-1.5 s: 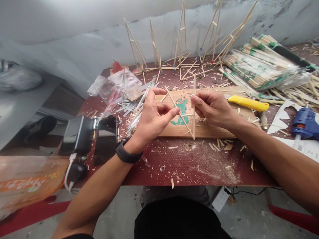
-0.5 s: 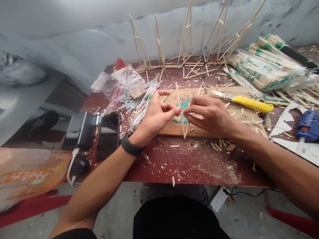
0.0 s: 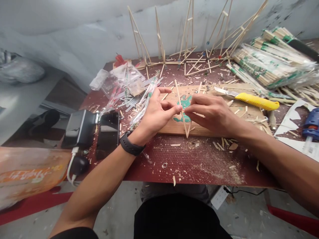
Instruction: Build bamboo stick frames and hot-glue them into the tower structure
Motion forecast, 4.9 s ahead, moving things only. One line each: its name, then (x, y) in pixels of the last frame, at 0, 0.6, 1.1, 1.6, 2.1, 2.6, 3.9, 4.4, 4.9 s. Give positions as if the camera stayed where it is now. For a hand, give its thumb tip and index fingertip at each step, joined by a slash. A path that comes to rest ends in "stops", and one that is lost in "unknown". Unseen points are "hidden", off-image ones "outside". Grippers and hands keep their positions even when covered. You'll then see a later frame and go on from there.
A-shaped bamboo stick frame: (185, 112) (187, 109) (188, 107) (187, 105) (194, 103) (196, 103) (189, 98) (160, 76) (180, 96)
left hand: (185, 107)/(171, 93) (182, 105)/(169, 91) (185, 104)/(169, 90) (185, 103)/(168, 88) (184, 103)/(168, 88) (165, 93)/(148, 75) (187, 110)/(191, 112) (158, 89)/(163, 89) (172, 104)/(175, 108)
right hand: (186, 112)/(188, 117) (195, 98)/(198, 105) (191, 95)/(203, 107) (194, 94)/(198, 104) (197, 89)/(205, 97) (199, 90)/(206, 98) (196, 88)/(200, 99) (222, 66)/(225, 80) (240, 57)/(238, 74)

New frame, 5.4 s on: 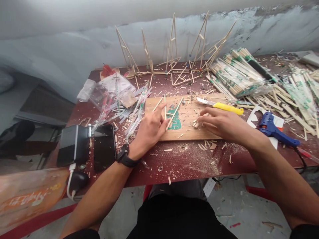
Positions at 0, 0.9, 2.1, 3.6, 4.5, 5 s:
A-shaped bamboo stick frame: (170, 114) (171, 112) (171, 112) (161, 104) (164, 105) (164, 105)
single bamboo stick: (158, 104) (158, 107) (189, 125) (201, 101) (186, 119) (177, 110)
wooden-handled carving knife: (200, 121) (228, 95) (203, 126) (222, 107) (206, 123) (193, 135)
left hand: (165, 119)/(166, 104) (153, 114)/(148, 98) (183, 130)/(188, 121) (155, 110)/(153, 89) (182, 117)/(173, 92) (163, 111)/(159, 89)
right hand: (203, 122)/(198, 124) (228, 94)/(236, 81) (196, 124)/(196, 126) (208, 109)/(209, 112) (197, 122)/(196, 125) (189, 131)/(188, 134)

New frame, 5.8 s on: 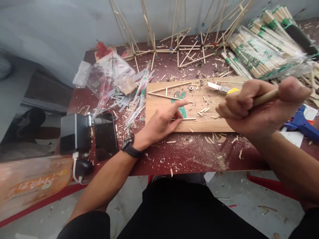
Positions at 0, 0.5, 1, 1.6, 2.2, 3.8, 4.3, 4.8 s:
wooden-handled carving knife: (264, 98) (208, 96) (205, 98) (207, 97) (207, 97) hidden (205, 93) (198, 105)
left hand: (179, 118)/(188, 104) (181, 119)/(187, 104) (181, 119)/(187, 104) (182, 119)/(187, 102) (183, 120)/(185, 102) (207, 145)/(208, 106) (188, 110)/(182, 97) (184, 119)/(185, 108)
right hand: (281, 81)/(250, 111) (207, 80)/(206, 102) (202, 80)/(208, 105) (197, 80)/(205, 104) (190, 87)/(209, 103) (190, 93)/(192, 102) (181, 90)/(201, 105) (189, 76)/(212, 102)

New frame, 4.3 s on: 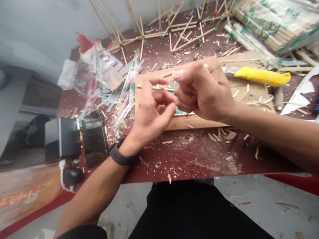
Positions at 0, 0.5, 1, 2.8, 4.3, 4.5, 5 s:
single bamboo stick: (180, 115) (181, 113) (178, 113) (183, 115) (162, 118) (164, 119) (172, 133)
wooden-handled carving knife: (202, 73) (194, 92) (187, 108) hidden (228, 83) stops
left hand: (182, 102)/(172, 85) (180, 114)/(179, 99) (180, 114)/(181, 100) (179, 114)/(184, 102) (190, 116)/(187, 114) (191, 122)/(189, 123) (194, 127)/(178, 136)
right hand: (163, 69)/(198, 91) (174, 48)/(212, 81) (180, 51)/(209, 83) (210, 79)/(252, 94) (193, 115)/(197, 119) (199, 121)/(203, 130) (205, 133)/(213, 139)

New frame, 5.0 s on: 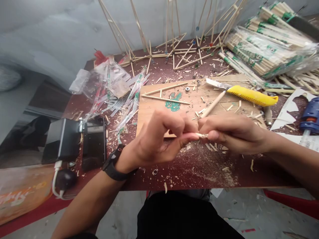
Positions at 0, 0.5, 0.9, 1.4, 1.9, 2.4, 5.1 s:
single bamboo stick: (172, 135) (170, 116) (146, 124) stops
short cut bamboo piece: (202, 135) (194, 122) (195, 126) (198, 127) (198, 128) (201, 130) (157, 95)
blue hot glue gun: (312, 117) (312, 117) (312, 117) (312, 117) (312, 117) (312, 117) outside
left hand: (191, 133)/(177, 138) (177, 117)/(178, 114) (192, 126)/(184, 121) (195, 133)/(190, 125) (195, 130)/(189, 122) (198, 133)/(193, 125) (159, 99)/(138, 85)
right hand: (201, 139)/(209, 145) (193, 125)/(195, 126) (194, 126)/(200, 129) (198, 125)/(199, 128) (194, 129)/(202, 132) (194, 129)/(210, 139) outside

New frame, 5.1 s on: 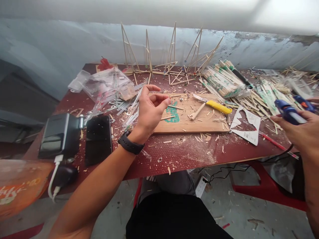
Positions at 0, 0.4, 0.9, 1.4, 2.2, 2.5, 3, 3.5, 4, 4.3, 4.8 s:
short cut bamboo piece: (169, 99) (173, 106) (176, 108) (178, 108) (179, 108) (179, 108) (179, 108) (176, 105) (154, 89) (161, 89) (177, 97)
blue hot glue gun: (289, 113) (240, 94) (206, 105) (207, 105) (206, 105) (206, 105) (206, 105) (216, 100) (251, 116) (246, 123) (246, 123)
left hand: (171, 101)/(158, 91) (175, 109)/(169, 97) (176, 111)/(173, 98) (176, 111)/(174, 98) (177, 111)/(175, 98) (176, 111)/(175, 98) (177, 110)/(174, 98) (174, 108)/(171, 95) (154, 92)/(143, 82) (161, 94)/(151, 83) (178, 101)/(164, 88)
right hand: (267, 114)/(289, 118) (224, 102)/(226, 104) (198, 114)/(203, 117) (199, 114)/(202, 116) (198, 115)/(203, 117) (199, 115)/(202, 117) (198, 115)/(204, 119) (207, 108)/(209, 109) (234, 122)/(256, 122) (245, 128)/(254, 122) (182, 103)/(182, 103)

